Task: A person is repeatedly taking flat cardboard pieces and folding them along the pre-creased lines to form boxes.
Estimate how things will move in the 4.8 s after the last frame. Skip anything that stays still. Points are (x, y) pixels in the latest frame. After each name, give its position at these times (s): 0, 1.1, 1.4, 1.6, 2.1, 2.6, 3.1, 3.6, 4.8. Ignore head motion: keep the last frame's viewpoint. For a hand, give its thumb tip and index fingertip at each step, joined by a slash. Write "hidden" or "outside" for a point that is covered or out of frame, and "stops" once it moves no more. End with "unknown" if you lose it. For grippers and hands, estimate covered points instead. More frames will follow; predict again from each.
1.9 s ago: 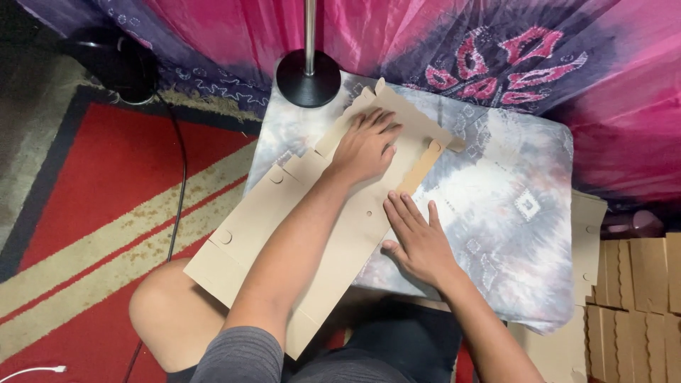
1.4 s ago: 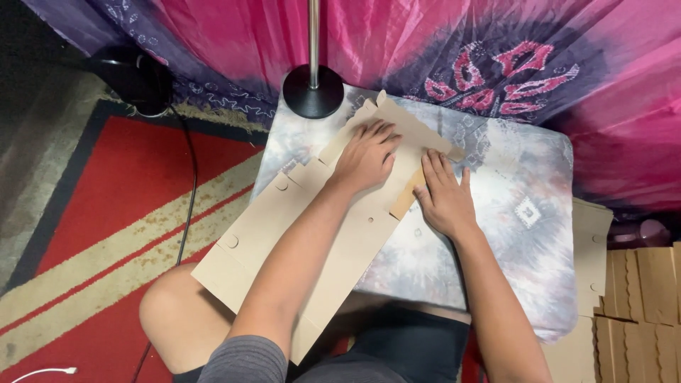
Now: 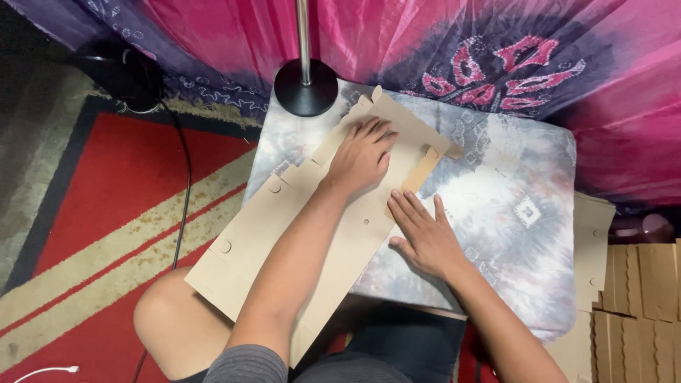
left hand: (389, 153)/(398, 137) (389, 149)/(397, 133) (390, 148)/(399, 132) (390, 149)/(399, 132) (387, 147)/(396, 132) (387, 143)/(396, 131) (386, 144)/(395, 131) (388, 143)/(396, 130) (378, 175)/(386, 155)
right hand: (386, 242)/(388, 201) (386, 242)/(382, 204) (417, 187)/(416, 157) (419, 177)/(424, 147) (382, 246)/(386, 202) (418, 185)/(417, 153) (390, 228)/(397, 185) (405, 219)/(395, 188) (400, 194)/(410, 162)

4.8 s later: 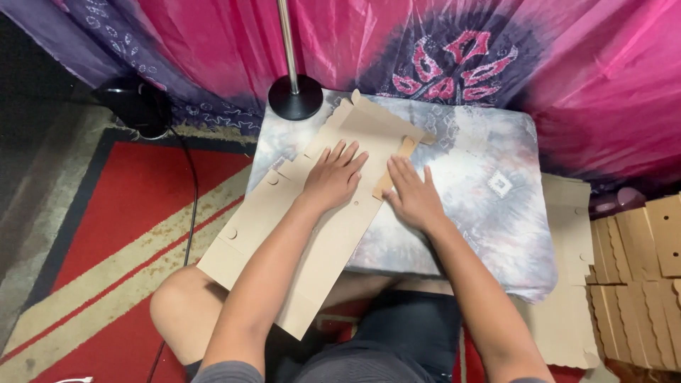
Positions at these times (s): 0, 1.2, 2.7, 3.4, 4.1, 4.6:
flat brown cardboard box blank: (311, 210) (315, 197) stops
right hand: (381, 190)/(388, 162) (394, 171)/(398, 147) (400, 159)/(405, 134) (370, 228)/(374, 191) (400, 163)/(404, 139) (383, 207)/(384, 175)

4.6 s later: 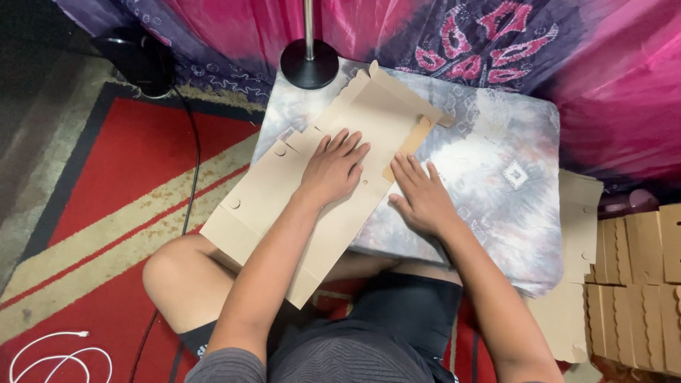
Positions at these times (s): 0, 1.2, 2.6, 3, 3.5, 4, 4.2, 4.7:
right hand: (388, 195)/(392, 162) (383, 194)/(388, 163) (386, 211)/(383, 178) (412, 155)/(414, 129) (405, 160)/(413, 131) (381, 211)/(384, 175) (387, 197)/(389, 165) (411, 148)/(421, 120)

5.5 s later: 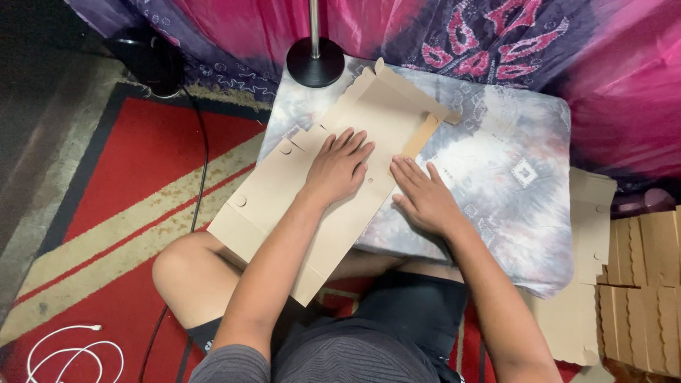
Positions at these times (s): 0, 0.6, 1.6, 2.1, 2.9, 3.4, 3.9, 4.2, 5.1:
flat brown cardboard box blank: (325, 179) (324, 179) (318, 187) (316, 188) (313, 194) (306, 203) stops
left hand: (365, 165)/(372, 146) (369, 176)/(379, 157) (435, 151)/(435, 128) (393, 212)/(397, 185) (428, 174)/(429, 145) (419, 191)/(423, 162) (397, 218)/(399, 184) (402, 223)/(401, 189) (411, 197)/(403, 165)
right hand: (392, 197)/(390, 165) (421, 136)/(426, 112) (455, 134)/(447, 116) (443, 139)/(440, 125) (442, 139)/(439, 129) (432, 142)/(438, 136) stops

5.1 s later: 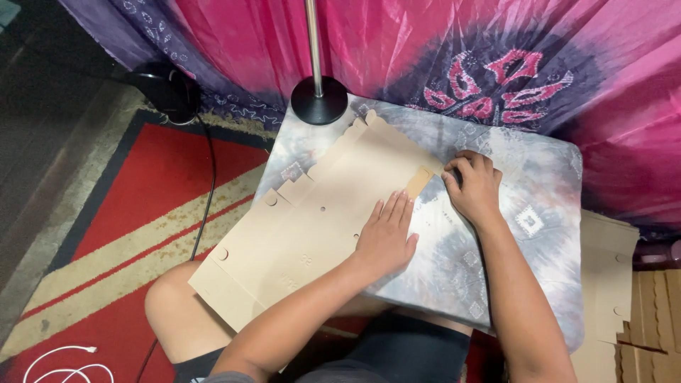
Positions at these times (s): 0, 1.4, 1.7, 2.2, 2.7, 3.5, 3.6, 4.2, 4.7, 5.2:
left hand: (416, 237)/(410, 203) (419, 234)/(418, 198) (388, 275)/(390, 237) (414, 242)/(413, 208) (424, 234)/(432, 203) (406, 260)/(419, 232) (413, 251)/(425, 223) (416, 225)/(422, 193) (394, 266)/(395, 232) (436, 219)/(430, 185)
right hand: (443, 174)/(449, 170) (444, 179)/(450, 165) (444, 178)/(451, 163) (443, 177)/(451, 161) (442, 178)/(455, 154) (443, 181)/(434, 167) stops

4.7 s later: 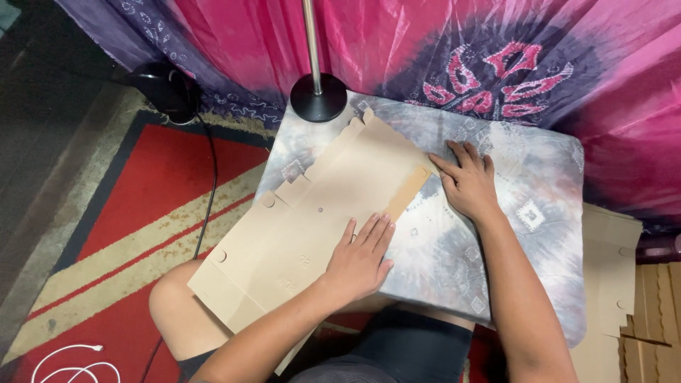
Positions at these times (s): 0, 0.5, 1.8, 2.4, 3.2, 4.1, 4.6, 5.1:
left hand: (392, 261)/(392, 227) (433, 213)/(427, 180) (404, 253)/(405, 219) (428, 218)/(428, 187) (400, 271)/(399, 231) (420, 229)/(421, 196) (398, 268)/(395, 231) (417, 230)/(419, 199)

